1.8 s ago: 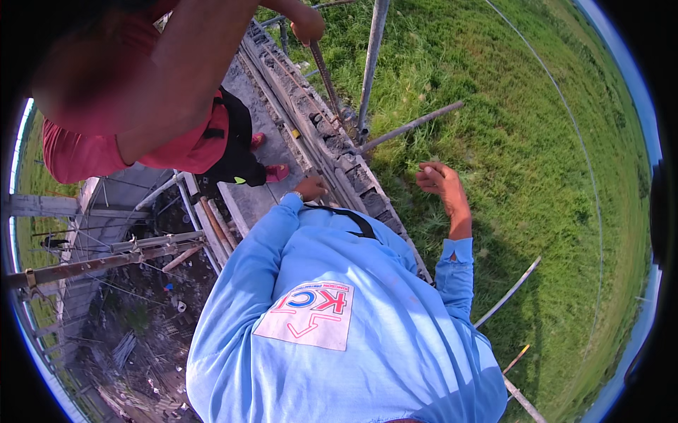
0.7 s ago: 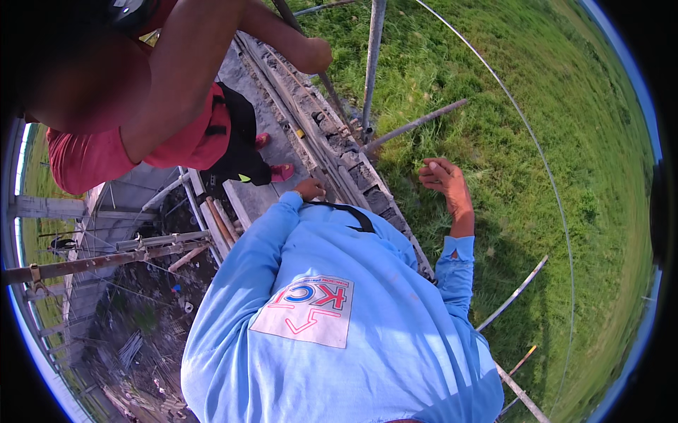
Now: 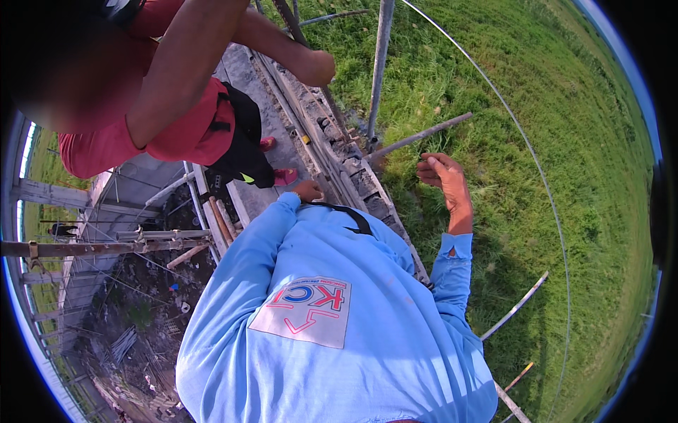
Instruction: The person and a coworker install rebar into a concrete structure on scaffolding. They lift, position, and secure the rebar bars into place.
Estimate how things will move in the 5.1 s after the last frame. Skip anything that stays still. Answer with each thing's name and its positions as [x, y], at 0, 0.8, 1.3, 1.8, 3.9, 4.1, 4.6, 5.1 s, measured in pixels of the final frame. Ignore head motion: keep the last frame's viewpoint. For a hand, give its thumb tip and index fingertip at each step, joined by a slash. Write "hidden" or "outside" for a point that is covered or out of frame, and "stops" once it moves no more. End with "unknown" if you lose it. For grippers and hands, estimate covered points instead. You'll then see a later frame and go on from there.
rusty rebar bending tool: [299, 38] [299, 38] [299, 38] [261, 14] [264, 2] outside outside outside
left hand: [322, 197]/[319, 194] [321, 197]/[320, 191] [305, 60]/[285, 53] [281, 24]/[277, 17] [301, 18]/[294, 15] [296, 11]/[290, 10] [285, 4]/[276, 2] [269, 12]/[259, 8]
right hand: [432, 158]/[425, 157] [426, 159]/[420, 157] [319, 94]/[332, 57] [318, 86]/[324, 69] [415, 207]/[414, 204] [417, 209]/[415, 206] [425, 211]/[423, 208] [430, 205]/[427, 202]

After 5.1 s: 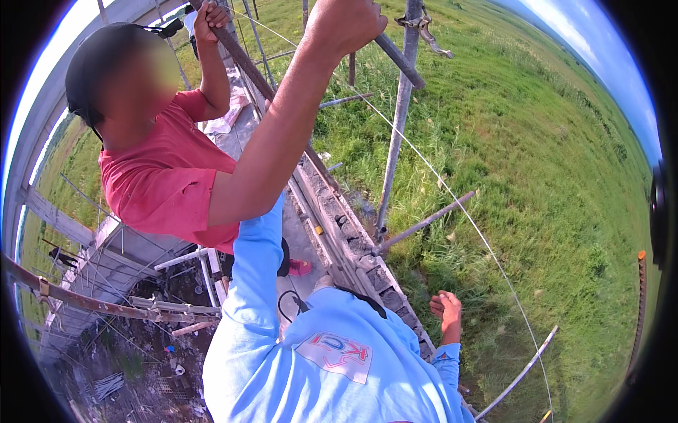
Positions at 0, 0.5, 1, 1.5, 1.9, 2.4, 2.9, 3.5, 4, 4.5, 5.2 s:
rusty rebar bending tool: [252, 72] [328, 28] stops
gray steel pipe: [383, 42] [383, 42] [383, 42] [383, 42] [149, 237] [266, 280] [339, 264] [315, 276] [332, 282] [342, 278] [334, 282]
left hand: [300, 116]/[289, 107] [337, 230]/[335, 225] [230, 217]/[232, 220] [104, 175]/[113, 138] [130, 243]/[121, 239] [265, 302]/[255, 311] [320, 280]/[312, 278] [302, 290]/[294, 292] [313, 299]/[308, 298] [314, 299]/[314, 283] [315, 300]/[312, 296]
right hand: [442, 296]/[439, 293] [418, 279]/[415, 275] [392, 213]/[387, 205] [381, 210]/[374, 204] [373, 238]/[367, 235] [375, 228]/[369, 224] [437, 218]/[435, 211] [430, 223]/[427, 218] [426, 226]/[422, 222] [427, 227]/[423, 223] [423, 235]/[420, 231]

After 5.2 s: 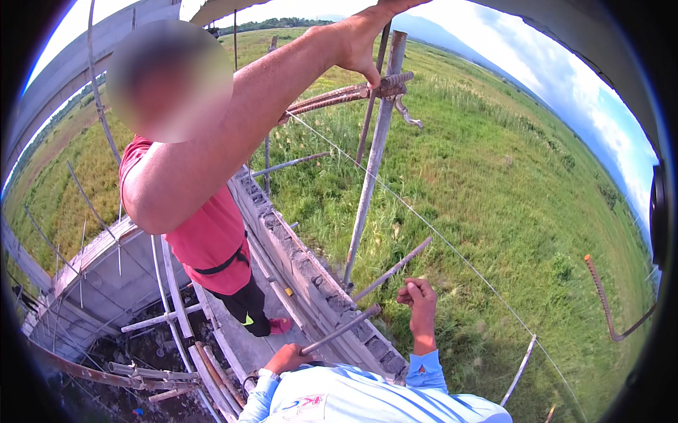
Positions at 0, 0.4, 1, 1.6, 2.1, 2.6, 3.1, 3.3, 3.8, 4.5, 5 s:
gray steel pipe: [324, 339] [327, 341] [320, 328] [325, 333] [328, 335] [323, 315] [323, 320] [322, 321] [323, 320] [327, 263] [347, 225]
left hand: [315, 358]/[310, 355] [317, 357]/[306, 357] [315, 345]/[299, 350] [316, 351]/[305, 353] [319, 352]/[307, 354] [319, 336]/[307, 338] [318, 344]/[308, 347] [318, 343]/[307, 348] [317, 344]/[310, 347] [324, 289]/[317, 296] [332, 243]/[350, 253]
right hand: [412, 284]/[408, 282] [410, 286]/[406, 283] [404, 288]/[400, 286] [405, 288]/[401, 286] [408, 260]/[403, 258] [391, 258]/[387, 255] [405, 246]/[399, 242] [403, 244]/[397, 240] [404, 240]/[398, 236] [353, 250]/[348, 247] [337, 224]/[342, 226]

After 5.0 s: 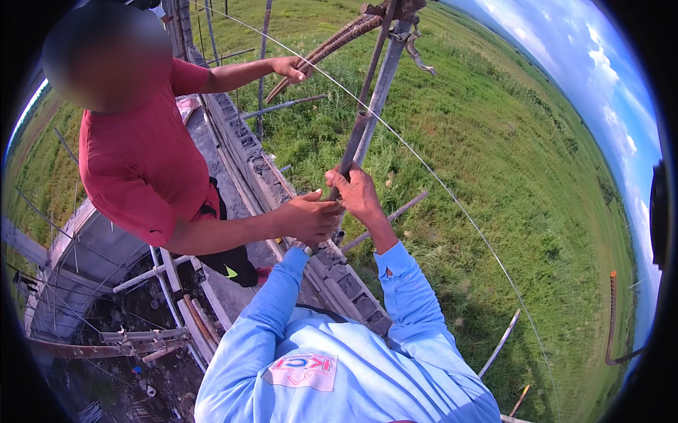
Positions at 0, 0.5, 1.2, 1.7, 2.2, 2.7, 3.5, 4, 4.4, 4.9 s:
rusty rebar bending tool: [332, 44] [332, 44] [332, 44] [332, 44] [332, 44] [332, 44] [345, 52] [332, 37] [342, 29] [345, 45]
gray steel pipe: [341, 174] [341, 162] [344, 121] [345, 134] [360, 117] [381, 129] [367, 108] [368, 107] [360, 111] [360, 111]
left hand: [323, 193]/[343, 206] [320, 186]/[334, 193] [330, 159]/[345, 144] [357, 153]/[349, 162] [358, 151]/[353, 157] [359, 161]/[349, 165] [361, 151]/[343, 158] [362, 160]/[342, 152] [367, 80]/[316, 47] [289, 96]/[286, 86]
right hand: [329, 172]/[335, 175] [327, 160]/[336, 162] [353, 139]/[359, 114] [386, 135]/[385, 127] [361, 99]/[356, 93] [296, 69]/[302, 52] [314, 68]/[317, 70] [280, 65]/[284, 67] [275, 73]/[278, 74] [303, 70]/[306, 71]

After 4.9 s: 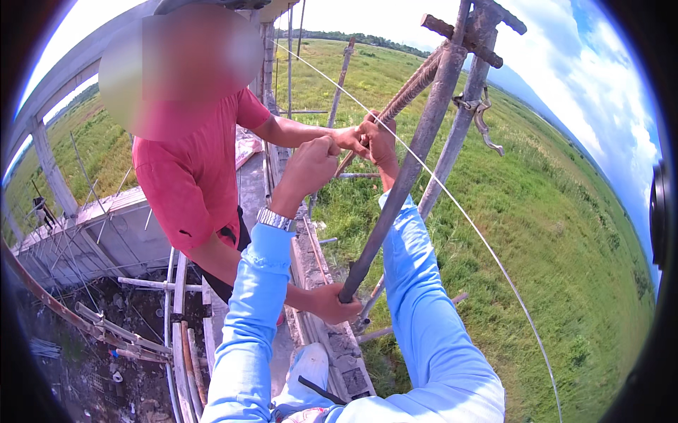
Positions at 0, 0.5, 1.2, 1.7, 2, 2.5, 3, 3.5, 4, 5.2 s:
rusty rebar bending tool: [408, 93] [422, 86] [401, 80] [373, 83] [362, 82] [376, 82] [408, 81] [389, 83] [382, 90] [382, 99]
left hand: [338, 153]/[337, 140] [368, 146]/[361, 142] [344, 131]/[338, 130] [335, 131]/[334, 117] [320, 134]/[314, 125] [320, 127]/[318, 125] [327, 132]/[323, 136] [324, 140]/[321, 141] [333, 138]/[331, 140] [298, 135]/[295, 128]
right hand: [361, 128]/[363, 129] [354, 127]/[363, 128] [362, 125]/[373, 105] [318, 106]/[318, 110] [315, 100]/[318, 110] [305, 105]/[311, 117] [311, 117]/[319, 126] [308, 120]/[320, 128] [319, 122]/[328, 129] [333, 127]/[343, 136]

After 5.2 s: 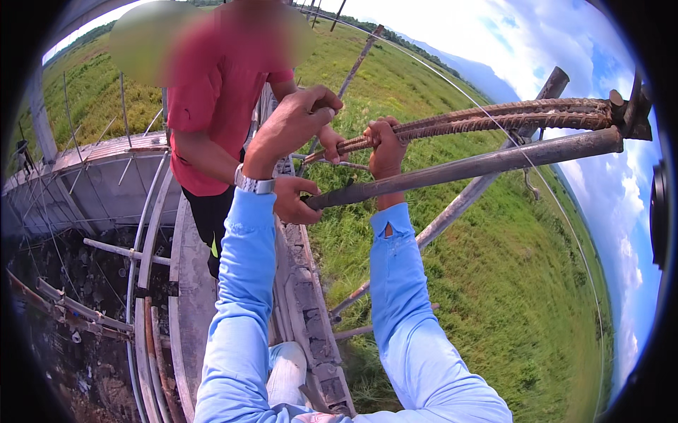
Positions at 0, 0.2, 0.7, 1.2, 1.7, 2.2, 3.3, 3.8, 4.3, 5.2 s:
rusty rebar bending tool: [477, 119] [473, 121] [494, 122] [464, 119] [465, 117] [459, 117] [500, 142] [486, 129] [453, 113] [466, 115]
left hand: [340, 123]/[333, 111] [356, 266]/[363, 245] [375, 147]/[371, 141] [370, 148]/[362, 142] [285, 188]/[286, 196] [357, 151]/[355, 152] [447, 197]/[436, 199] [426, 173]/[423, 168] [387, 134]/[378, 137] [380, 147]/[370, 149]
right hand: [374, 121]/[384, 135] [374, 124]/[382, 137] [372, 127]/[381, 140] [433, 297]/[447, 257] unknown

